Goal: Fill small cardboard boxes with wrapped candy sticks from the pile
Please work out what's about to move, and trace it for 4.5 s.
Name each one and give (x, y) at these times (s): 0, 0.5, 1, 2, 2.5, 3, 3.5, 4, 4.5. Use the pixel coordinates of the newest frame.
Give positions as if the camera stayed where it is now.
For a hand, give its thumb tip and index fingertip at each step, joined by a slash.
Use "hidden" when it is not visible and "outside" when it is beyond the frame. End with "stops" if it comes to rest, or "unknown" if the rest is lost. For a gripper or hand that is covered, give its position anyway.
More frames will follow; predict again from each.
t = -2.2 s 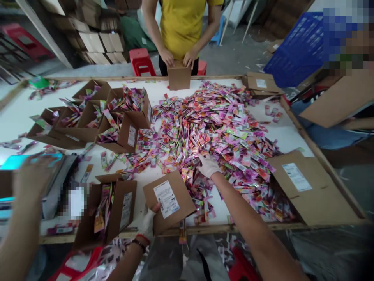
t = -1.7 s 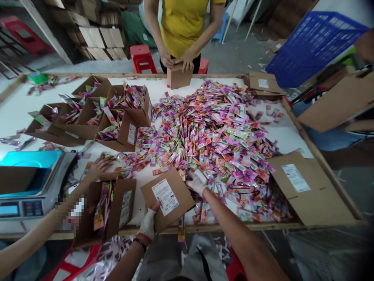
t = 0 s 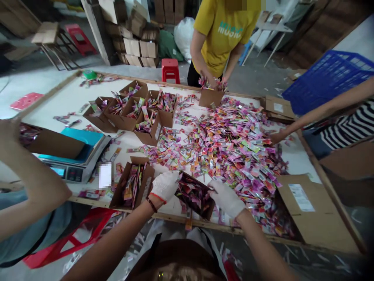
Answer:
small cardboard box with white label: (195, 196) (189, 196) (147, 184) (152, 185) stops
small cardboard box with white label: (313, 212) (313, 212) (313, 212) (313, 212) (291, 218) (268, 225) (261, 216) (253, 211) (248, 216)
handful of wrapped candy sticks: (194, 193) (183, 189) (147, 182) (150, 182) stops
left hand: (177, 179)/(178, 176) (198, 209)/(196, 202) (117, 182)/(118, 174) (180, 201)/(181, 194) (248, 221)/(252, 217) (242, 203)/(230, 194) (250, 211)/(233, 197) (256, 227)/(247, 215) (254, 228)/(245, 217)

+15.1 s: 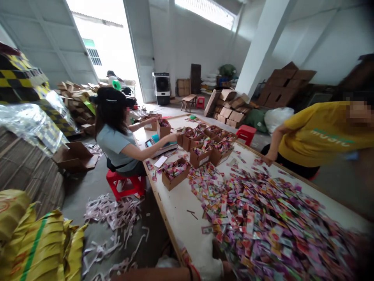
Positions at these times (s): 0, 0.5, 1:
small cardboard box with white label: (219, 256) outside outside
left hand: (235, 272)/(225, 240) outside outside

